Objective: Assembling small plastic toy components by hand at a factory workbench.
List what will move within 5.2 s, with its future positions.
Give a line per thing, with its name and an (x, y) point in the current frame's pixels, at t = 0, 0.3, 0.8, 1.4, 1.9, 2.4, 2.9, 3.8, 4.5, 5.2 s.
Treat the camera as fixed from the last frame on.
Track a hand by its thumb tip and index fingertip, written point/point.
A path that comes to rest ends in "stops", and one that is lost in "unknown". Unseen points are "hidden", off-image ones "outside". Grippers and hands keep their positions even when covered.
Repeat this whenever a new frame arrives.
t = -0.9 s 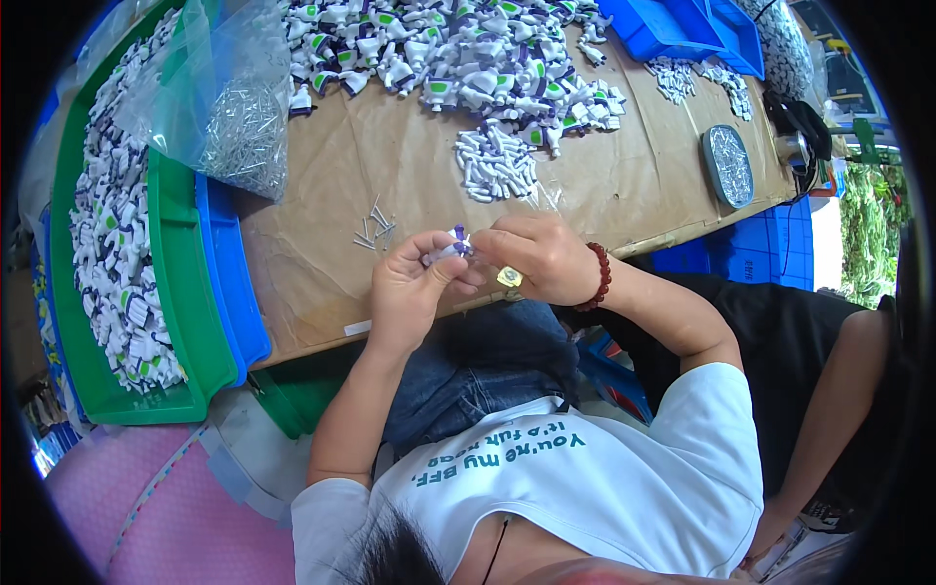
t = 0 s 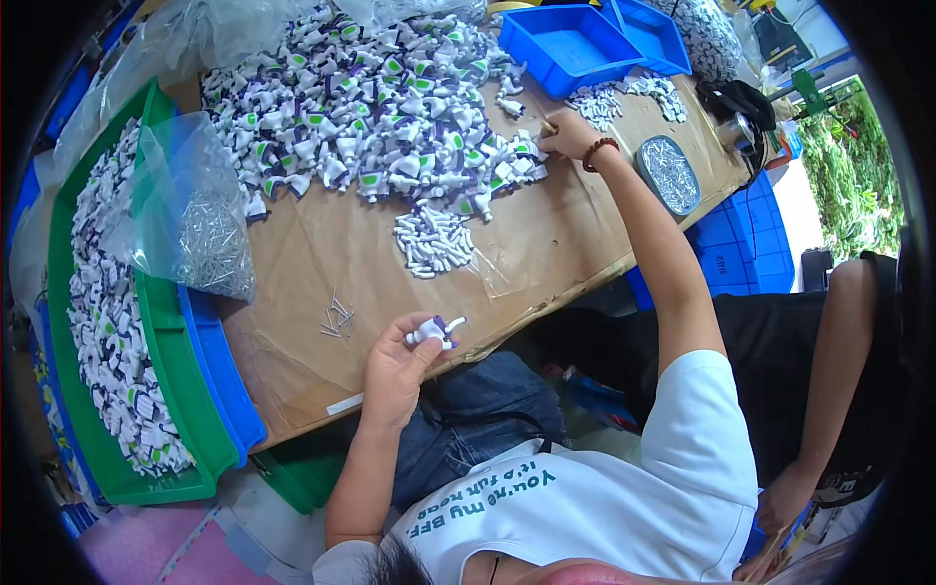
white and purple toy torso: (430, 333) (394, 321) (391, 326) (403, 340) (388, 349) (405, 362) (402, 370) hidden hidden hidden
white and purple toy torso: (254, 206) (254, 206) (254, 206) (254, 206) (254, 206) (254, 206) (254, 206) hidden (316, 237) (358, 336)
yellow-handled hand tool: (548, 127) (538, 153) (445, 272) (442, 304) (426, 339) (424, 375) (414, 378) (380, 249) (454, 249) (449, 304)
small white plastic toy limb: hidden (503, 161) (406, 297) (413, 322) hidden hidden hidden hidden hidden hidden
thin metal pin: hidden hidden hidden hidden hidden hidden hidden hidden (400, 285) (395, 324)
left hand: (433, 340)/(430, 320) (390, 324)/(394, 311) (385, 327)/(391, 313) (412, 343)/(404, 332) (371, 336)/(400, 350) (388, 347)/(417, 364) (390, 360)/(411, 373) (287, 226)/(282, 214) (325, 234)/(316, 224) (362, 338)/(359, 323)
right hand: (540, 146)/(546, 140) (508, 167)/(502, 161) (413, 303)/(408, 293) (428, 319)/(422, 317) (433, 345)/(392, 306) (427, 388)/(387, 341) (415, 393)/(387, 358) (340, 310)/(326, 302) (421, 269)/(411, 269) (409, 319)/(401, 315)

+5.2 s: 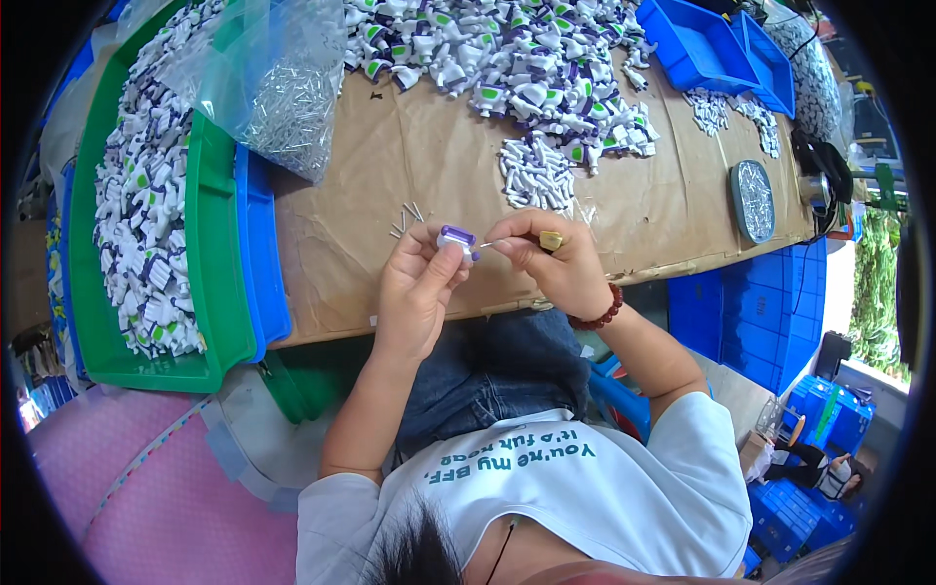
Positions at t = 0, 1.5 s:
white and purple toy torso: (456, 243) (458, 266)
left hand: (450, 248)/(448, 231) (465, 268)/(461, 247)

